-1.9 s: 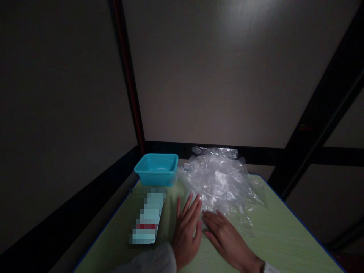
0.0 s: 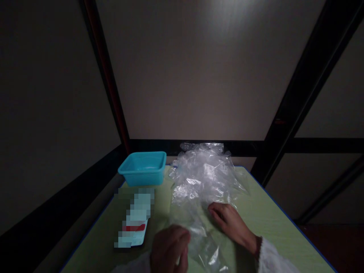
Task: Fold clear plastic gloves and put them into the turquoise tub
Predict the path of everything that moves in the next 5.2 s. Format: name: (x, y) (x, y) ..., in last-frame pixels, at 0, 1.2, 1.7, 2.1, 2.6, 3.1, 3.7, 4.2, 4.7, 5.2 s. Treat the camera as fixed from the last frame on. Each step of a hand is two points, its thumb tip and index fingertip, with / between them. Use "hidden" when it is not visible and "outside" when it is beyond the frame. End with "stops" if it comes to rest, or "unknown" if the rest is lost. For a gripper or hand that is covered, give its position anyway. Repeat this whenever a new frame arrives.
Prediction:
clear plastic glove: hidden (197, 245) (197, 245) (197, 245) (197, 245) (206, 252) (205, 254) (206, 260) (205, 266) (204, 262)
right hand: (210, 210)/(208, 217) (195, 187)/(189, 184) (208, 190)/(203, 192) (204, 187)/(202, 185) (203, 193)/(203, 196) (213, 242)/(206, 236) (211, 266)/(198, 251) (206, 239)/(202, 221) (203, 247)/(196, 212) (222, 261)/(201, 214)

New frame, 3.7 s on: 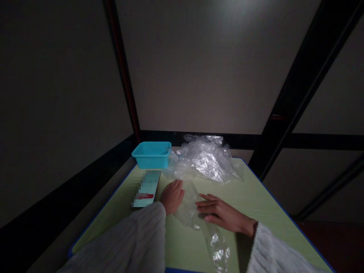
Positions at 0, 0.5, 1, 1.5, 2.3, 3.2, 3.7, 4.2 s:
clear plastic glove: (200, 220) (201, 225) (199, 228) (199, 222) (201, 186) (201, 196) (201, 204) (200, 216)
left hand: (182, 191)/(185, 184) (185, 202)/(188, 188) (193, 213)/(194, 190) (194, 199)/(192, 186) (184, 183)/(183, 179) (184, 203)/(186, 207) (174, 215)/(186, 217) (178, 206)/(186, 202)
right hand: (203, 221)/(194, 213) (201, 206)/(199, 195) (198, 210)/(194, 187) (211, 215)/(198, 187) (218, 183)/(219, 185) (227, 207)/(226, 214) (226, 232)/(219, 233) (225, 209)/(219, 211)

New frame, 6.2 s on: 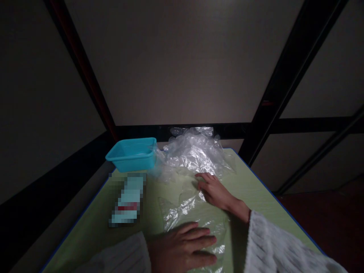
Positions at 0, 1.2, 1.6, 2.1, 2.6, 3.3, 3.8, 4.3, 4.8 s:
clear plastic glove: (195, 220) (194, 222) (200, 223) (200, 223) (201, 227) (199, 228) (199, 227) (202, 225) (200, 217)
left hand: outside/(217, 262) outside/(217, 266) (186, 230)/(194, 223) (175, 214)/(185, 190) (177, 221)/(201, 207) (165, 209)/(184, 193) (166, 207)/(180, 191) (169, 205)/(181, 201) (168, 245)/(181, 242)
right hand: (205, 191)/(198, 192) (192, 222)/(181, 202) (198, 214)/(193, 193) (201, 223)/(191, 205) (207, 197)/(201, 201) (208, 200)/(198, 199) (211, 199)/(200, 200) (224, 254)/(221, 245) (235, 239)/(224, 243)

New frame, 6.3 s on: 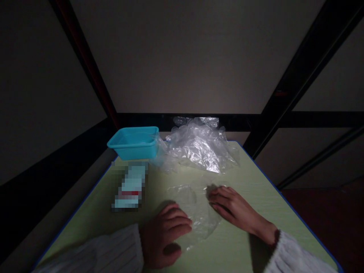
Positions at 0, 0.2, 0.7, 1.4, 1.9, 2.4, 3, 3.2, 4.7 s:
clear plastic glove: (197, 212) (196, 218) (200, 222) (207, 227) (204, 226) (203, 224) stops
left hand: (181, 250)/(195, 236) (177, 235)/(188, 220) (172, 227)/(184, 219) (178, 250)/(194, 236) (174, 208)/(184, 194) (179, 224)/(193, 217) (181, 227)/(191, 222) unknown
right hand: (212, 205)/(207, 205) (214, 202)/(207, 201) (215, 199)/(210, 200) (213, 202)/(204, 194) (218, 197)/(208, 186) (215, 206)/(205, 202) (211, 228)/(202, 217) (213, 227)/(204, 218) (225, 269)/(209, 250)

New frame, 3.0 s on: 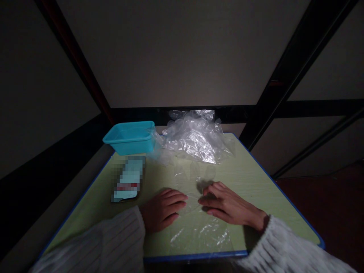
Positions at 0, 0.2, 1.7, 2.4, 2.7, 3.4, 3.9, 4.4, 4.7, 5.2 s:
clear plastic glove: (199, 211) (199, 211) (198, 210) (197, 208) (197, 205) (198, 205) (199, 203) (199, 196) (200, 192) (198, 186)
right hand: (207, 214)/(198, 205) (208, 213)/(200, 206) (219, 248)/(204, 233) (223, 236)/(208, 226) (224, 234)/(210, 223) (229, 230)/(219, 217) (228, 223)/(215, 215) (226, 214)/(217, 212) (225, 204)/(225, 213) (216, 184)/(222, 193)

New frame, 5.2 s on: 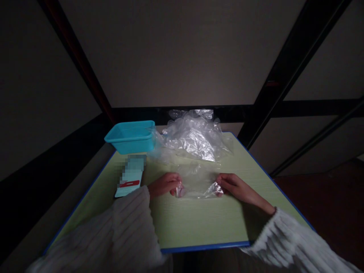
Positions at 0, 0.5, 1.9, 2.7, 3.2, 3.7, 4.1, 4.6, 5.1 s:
left hand: (184, 185)/(179, 187) (183, 191)/(179, 173) (189, 219)/(194, 187) (187, 223)/(196, 194) (187, 190)/(190, 172) (188, 194)/(190, 174) (180, 199)/(188, 186) (180, 206)/(188, 195) (181, 204)/(187, 196)
right hand: (215, 180)/(221, 189) (214, 184)/(214, 175) (207, 214)/(198, 184) (209, 216)/(197, 187) (196, 190)/(193, 169) (197, 195)/(193, 170) (203, 202)/(198, 189) (212, 197)/(211, 197) (215, 188)/(212, 193)

